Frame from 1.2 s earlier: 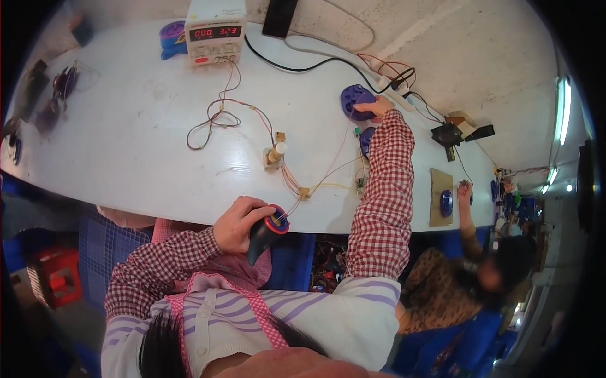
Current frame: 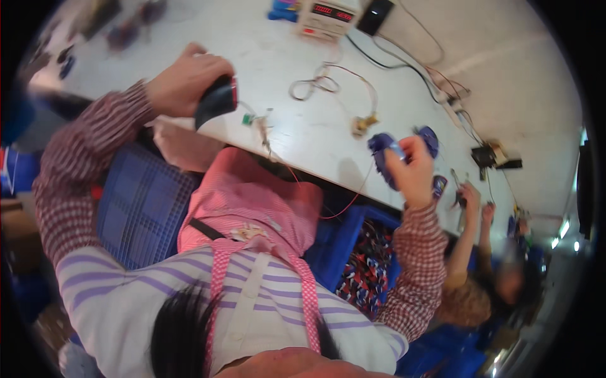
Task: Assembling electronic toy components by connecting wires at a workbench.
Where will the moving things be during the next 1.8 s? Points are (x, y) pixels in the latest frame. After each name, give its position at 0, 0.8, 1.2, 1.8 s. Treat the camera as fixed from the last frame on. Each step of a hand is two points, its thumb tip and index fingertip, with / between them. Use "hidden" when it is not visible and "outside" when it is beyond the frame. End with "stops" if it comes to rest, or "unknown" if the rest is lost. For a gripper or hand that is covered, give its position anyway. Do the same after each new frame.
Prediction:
red and dark blue toy figure body: (216, 98) (215, 56) (215, 54) (210, 57)
round blue toy base: (385, 158) (319, 132) (316, 134) (313, 132)
yellowish battery test probe with leads: (363, 124) (363, 124) (363, 124) (337, 126)
small circuit board with wires: (262, 130) (232, 92) stops
left hand: (209, 97)/(232, 75) (225, 47)/(216, 50) (235, 34)/(224, 35) (297, 119)/(293, 109)
right hand: (394, 154)/(400, 149) (291, 137)/(299, 126) (369, 135)/(388, 129) (333, 127)/(337, 118)

